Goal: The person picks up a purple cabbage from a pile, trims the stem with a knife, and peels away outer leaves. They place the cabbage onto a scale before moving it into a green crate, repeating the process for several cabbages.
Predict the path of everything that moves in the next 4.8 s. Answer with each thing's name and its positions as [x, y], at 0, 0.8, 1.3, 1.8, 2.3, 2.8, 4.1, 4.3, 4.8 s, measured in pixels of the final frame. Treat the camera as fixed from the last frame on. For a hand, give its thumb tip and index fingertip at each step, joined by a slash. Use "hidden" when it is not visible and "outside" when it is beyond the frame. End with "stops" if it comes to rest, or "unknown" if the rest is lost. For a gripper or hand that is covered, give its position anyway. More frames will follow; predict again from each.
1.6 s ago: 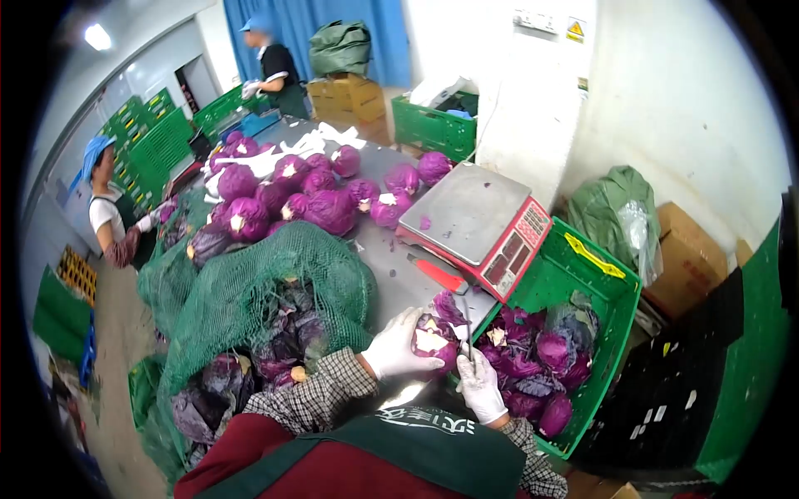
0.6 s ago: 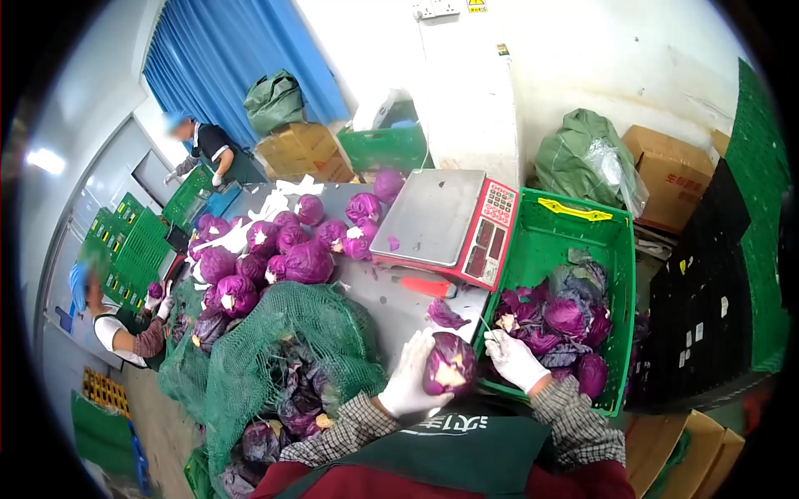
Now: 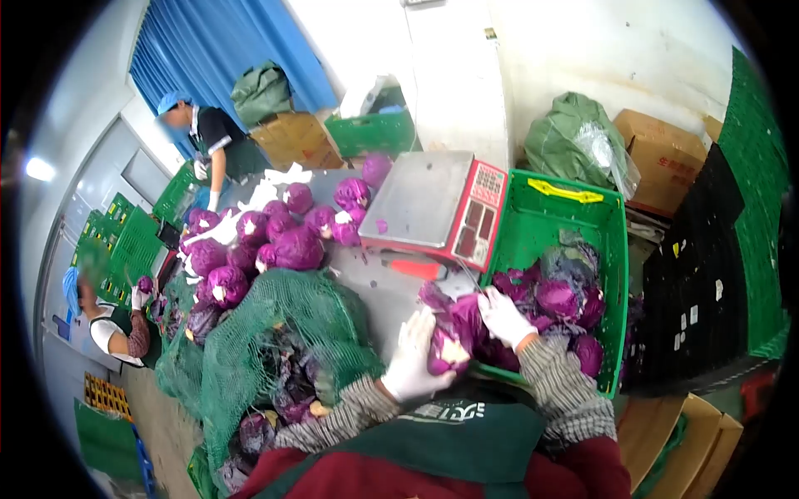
purple cabbage: [447, 346] [435, 343] [419, 343] [462, 351] [433, 343] [449, 329] [427, 341] [411, 328] [431, 320]
curved knife: [477, 287] [515, 294] [532, 303] [465, 324] [528, 300] hidden [445, 308] [442, 320] [458, 306]
purple cabbage leaf: [468, 317] [482, 356] [482, 356] hidden hidden hidden hidden hidden hidden
left hand: [450, 371]/[429, 314] [442, 362]/[414, 317] [423, 364]/[403, 321] [462, 382]/[445, 322] [438, 373]/[402, 319] [462, 353]/[426, 309] [425, 378]/[413, 314] [412, 358]/[390, 304] [438, 352]/[403, 292]
right hand: [479, 308]/[482, 297] [506, 325]/[525, 295] [527, 324]/[528, 316] [472, 340]/[470, 328] [525, 325]/[534, 309] [462, 351]/[472, 317] [447, 332]/[441, 317] [441, 341]/[437, 335] [451, 334]/[457, 307]

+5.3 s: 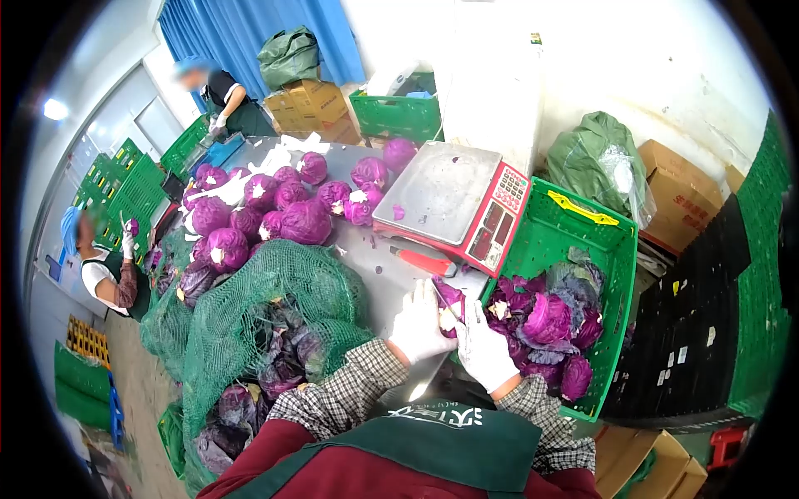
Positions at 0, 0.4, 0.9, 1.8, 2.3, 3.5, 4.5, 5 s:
purple cabbage: [448, 314] [452, 317] [422, 325] [432, 316] [431, 327] [442, 341] [437, 342] [404, 325]
curved knife: [448, 306] hidden hidden [437, 308] [528, 305] [460, 313] [470, 313] [500, 280]
small purple leaf piece: hidden [476, 282] [550, 303] hidden hidden hidden hidden hidden
left hand: [458, 337]/[426, 281] [459, 345]/[431, 286] [420, 314]/[415, 302] [426, 301]/[412, 301] [427, 329]/[417, 299] [447, 354]/[433, 300] [430, 361]/[421, 301] [376, 310]/[416, 305]
right hand: [459, 329]/[468, 302] [490, 291]/[491, 289] [548, 315]/[542, 314] [439, 331]/[446, 320] [504, 332]/[518, 314] [455, 347]/[466, 320] [450, 349]/[456, 327] [480, 310]/[480, 292]

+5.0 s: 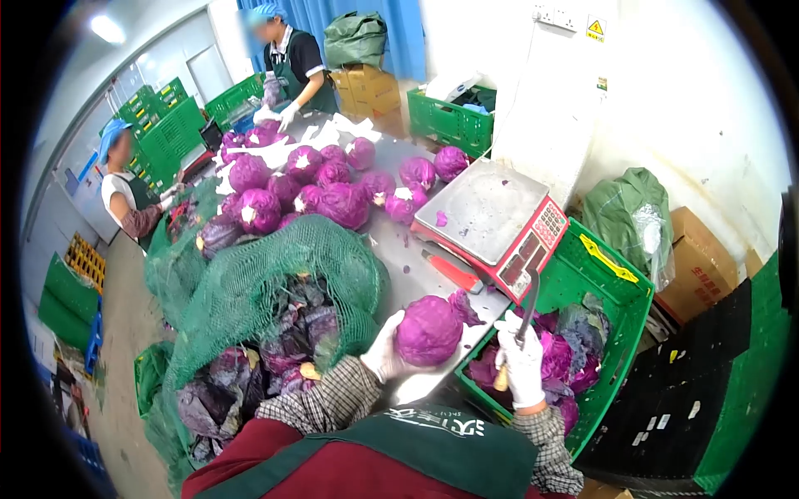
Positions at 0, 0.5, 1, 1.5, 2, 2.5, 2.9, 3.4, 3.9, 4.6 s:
purple cabbage: [428, 331] [439, 331] [437, 335] [434, 318] [434, 333] [444, 346] [450, 355] [447, 337] [365, 276] [293, 148]
curved knife: [528, 309] [492, 318] [490, 313] [493, 332] [452, 333] [509, 279] [497, 316] [487, 307] [483, 301] [438, 310]
left hand: [407, 310]/[443, 314] [406, 311]/[442, 308] [402, 311]/[444, 313] [407, 310]/[431, 297] [434, 334]/[422, 305] [443, 360]/[427, 311] [443, 349]/[447, 325] [446, 371]/[427, 306] [331, 269]/[380, 249] [292, 141]/[273, 138]
right hand: [503, 333]/[506, 316] [468, 350]/[481, 327] [473, 354]/[481, 349] [475, 362]/[499, 320] [461, 354]/[466, 336] [514, 303]/[515, 294] [483, 350]/[490, 323] [472, 348]/[473, 336] [466, 334]/[468, 315] [437, 347]/[434, 347]

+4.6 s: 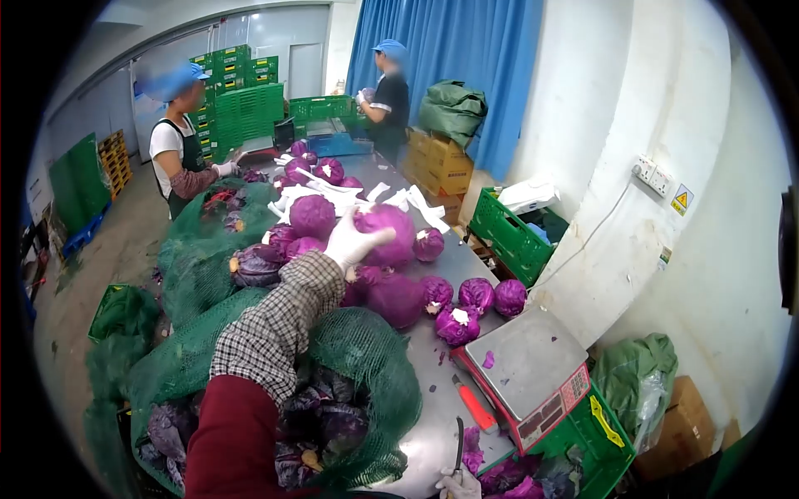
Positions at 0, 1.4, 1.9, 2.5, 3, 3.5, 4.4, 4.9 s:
purple cabbage: [385, 235] [394, 253] [392, 249] [391, 244] [394, 250] stops
curved knife: [458, 447] [456, 439] [458, 439] [459, 439] [457, 440] [462, 436] [317, 448] [319, 461]
left hand: [390, 231]/[365, 208] [398, 274]/[398, 228] unknown

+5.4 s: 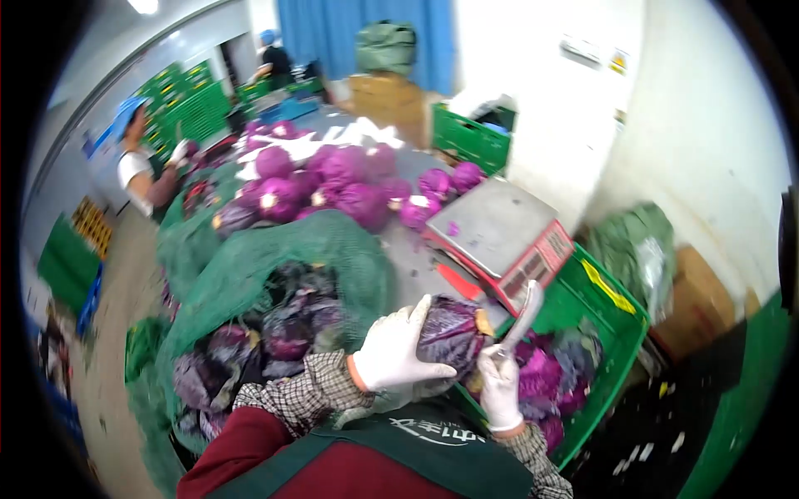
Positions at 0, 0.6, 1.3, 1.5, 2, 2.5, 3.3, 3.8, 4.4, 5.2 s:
purple cabbage: [447, 339] [449, 361] [467, 359] [459, 357] [445, 349] [437, 347] [450, 345] [449, 347] [426, 345] [464, 360]
curved knife: [522, 319] [482, 371] [486, 373] [487, 374] [493, 340] [562, 351] [487, 339] [466, 335] [572, 361] [495, 324]
left hand: [449, 373]/[423, 296] [460, 382]/[451, 323] [476, 377]/[466, 324] [469, 375]/[458, 323] [433, 345]/[429, 319] [437, 332]/[432, 319] [454, 368]/[441, 314] [436, 387]/[442, 313] [426, 360]/[414, 318] [471, 387]/[473, 334]
right hand: [480, 357]/[482, 356] [475, 403]/[480, 393] [492, 368]/[498, 369] [493, 389]/[501, 385] [471, 369]/[482, 353] [523, 371]/[531, 366] [473, 371]/[479, 350] [457, 378]/[463, 355] [558, 379]/[565, 372] [490, 353]/[495, 344]

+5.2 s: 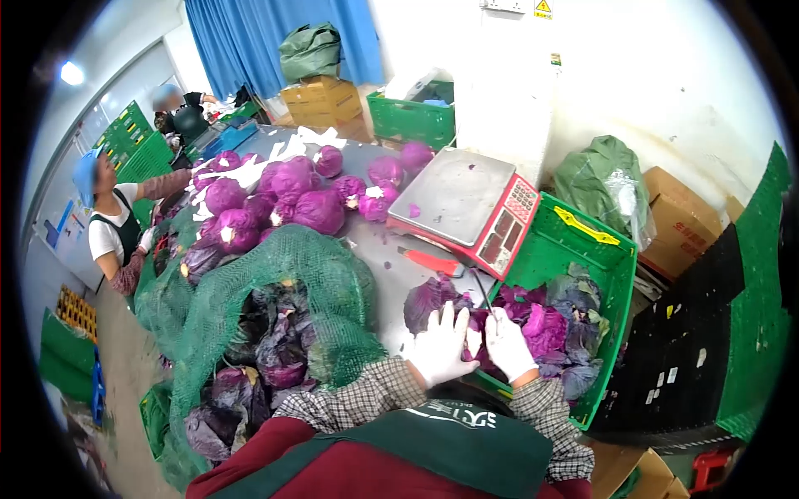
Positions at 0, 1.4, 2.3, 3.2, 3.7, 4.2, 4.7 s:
purple cabbage: [462, 337] [415, 334] [421, 331] [451, 357] [439, 325] [453, 329] [434, 336]
curved knife: [482, 293] hidden [456, 311] [525, 280] [533, 286] [464, 324] [502, 302]
left hand: [476, 363]/[463, 309] [418, 337]/[406, 305] [415, 327]/[412, 304] [440, 374]/[446, 304] [446, 355]/[422, 287] [460, 345]/[437, 296] [438, 364]/[412, 310]
right hand: [486, 323]/[488, 312] [461, 331]/[463, 323] [441, 343]/[449, 328] [519, 298]/[525, 291] [535, 308]/[541, 299] [459, 345]/[471, 316] [496, 329]/[493, 333]

